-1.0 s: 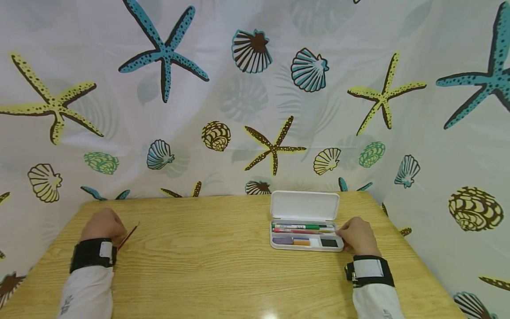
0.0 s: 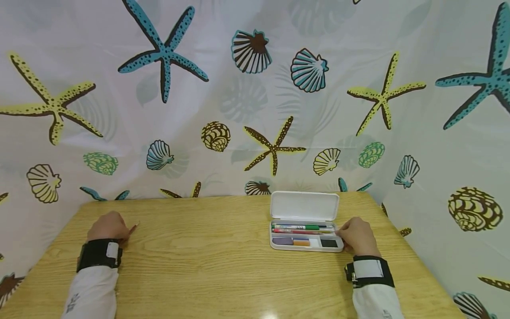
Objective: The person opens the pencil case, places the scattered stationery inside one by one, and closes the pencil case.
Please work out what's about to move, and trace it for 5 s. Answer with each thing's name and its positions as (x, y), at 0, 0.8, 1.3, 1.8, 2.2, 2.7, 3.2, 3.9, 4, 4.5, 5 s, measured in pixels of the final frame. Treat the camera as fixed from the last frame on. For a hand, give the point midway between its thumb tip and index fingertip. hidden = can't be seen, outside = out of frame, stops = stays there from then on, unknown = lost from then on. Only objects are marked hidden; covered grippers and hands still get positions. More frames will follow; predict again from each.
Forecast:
red pencil: (123, 241) (123, 237) (126, 230) (139, 216) (172, 206) (223, 194) (269, 194) (304, 212) (305, 213) (304, 222) (301, 227)
left hand: (133, 233) (135, 226) (137, 222) (156, 209) (188, 200) (237, 189) (283, 192) (316, 210) (316, 211) (315, 218) (313, 226)

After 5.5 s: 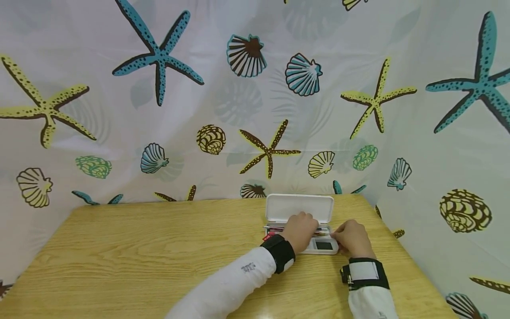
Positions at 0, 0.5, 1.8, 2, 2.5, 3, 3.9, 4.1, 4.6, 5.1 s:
left hand: (310, 227) (314, 229) (294, 190) (284, 185) (280, 192) (285, 209) (287, 236) stops
right hand: (330, 233) (331, 233) (331, 233) (331, 233) (331, 233) (332, 233) (319, 220) (311, 224) (309, 231) (309, 232)

